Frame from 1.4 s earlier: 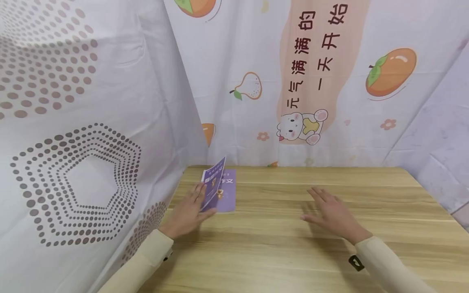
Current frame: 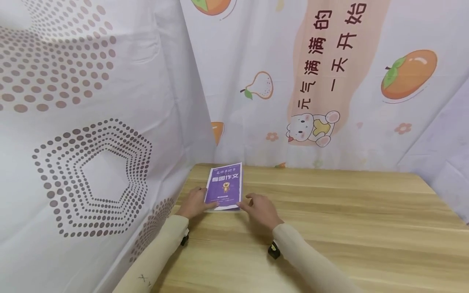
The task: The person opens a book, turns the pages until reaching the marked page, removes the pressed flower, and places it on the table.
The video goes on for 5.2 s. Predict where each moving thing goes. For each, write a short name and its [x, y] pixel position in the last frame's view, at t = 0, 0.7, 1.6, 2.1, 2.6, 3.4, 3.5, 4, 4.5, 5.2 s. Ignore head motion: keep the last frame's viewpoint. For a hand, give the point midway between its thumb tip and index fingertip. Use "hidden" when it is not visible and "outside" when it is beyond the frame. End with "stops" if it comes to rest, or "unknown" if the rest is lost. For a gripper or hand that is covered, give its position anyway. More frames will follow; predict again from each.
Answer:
purple paperback book: [224, 188] [224, 189] [225, 190] [235, 196] [250, 205] [256, 209] stops
left hand: [211, 201] [210, 205] [211, 205] [223, 214] [236, 223] [244, 222] [246, 223] [248, 233] [248, 234] [244, 208]
right hand: [240, 203] [238, 209] [238, 214] [250, 223] [269, 236] [272, 231] [271, 232] [272, 237] [273, 234] [272, 221]

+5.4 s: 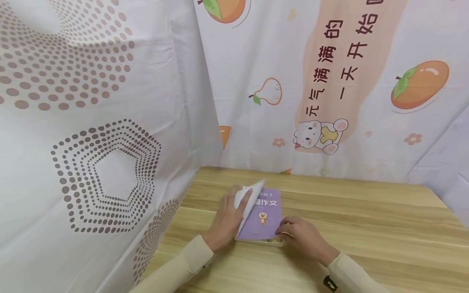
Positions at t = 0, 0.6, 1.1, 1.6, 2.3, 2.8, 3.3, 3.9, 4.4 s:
purple paperback book: [259, 214] [248, 212] stops
left hand: [244, 205] [244, 238] [244, 233] [238, 208] [240, 227] [240, 234] [244, 238] [236, 206] [236, 224]

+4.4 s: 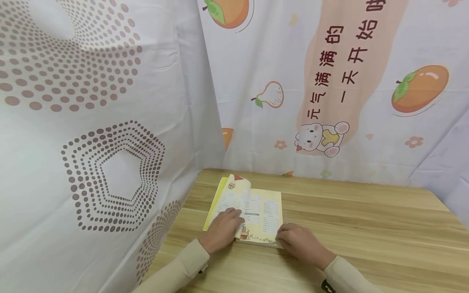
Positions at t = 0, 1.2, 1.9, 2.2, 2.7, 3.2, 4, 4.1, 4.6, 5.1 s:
left hand: [238, 225] [247, 240] [238, 206] [237, 219] [239, 229] [241, 231] [244, 223] [241, 215] [234, 209] [238, 225]
right hand: [277, 244] [276, 238] [278, 242] [278, 244] [278, 240] [279, 242] [277, 231] [277, 235] [277, 244] [278, 243]

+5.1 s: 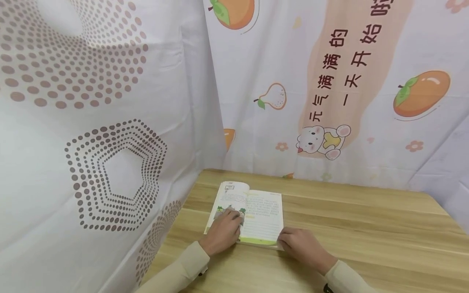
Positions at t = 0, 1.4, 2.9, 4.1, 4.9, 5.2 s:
left hand: [239, 226] [244, 222] [242, 231] [242, 210] [232, 228] [235, 225]
right hand: [279, 244] [278, 234] [279, 245] stops

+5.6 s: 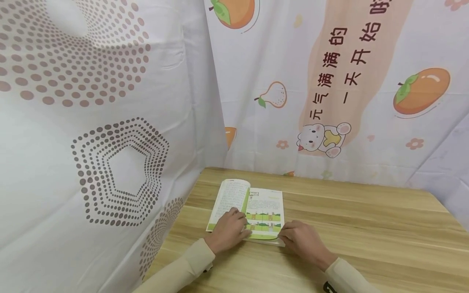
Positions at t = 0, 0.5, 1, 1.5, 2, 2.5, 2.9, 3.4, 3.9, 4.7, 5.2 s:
left hand: [247, 232] [249, 236] [243, 210] [241, 220] [240, 228] [250, 237] [249, 235] [245, 208] [245, 222] [239, 228] [249, 238]

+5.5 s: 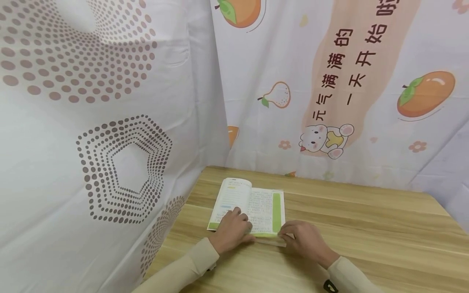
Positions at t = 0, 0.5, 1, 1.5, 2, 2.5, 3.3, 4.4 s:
left hand: [250, 239] [247, 216] [245, 216] [243, 230] [243, 231] [249, 241] [247, 231] [243, 228]
right hand: [279, 240] [280, 234] [280, 243] [280, 243] [280, 243] [281, 241] [281, 223] [279, 244]

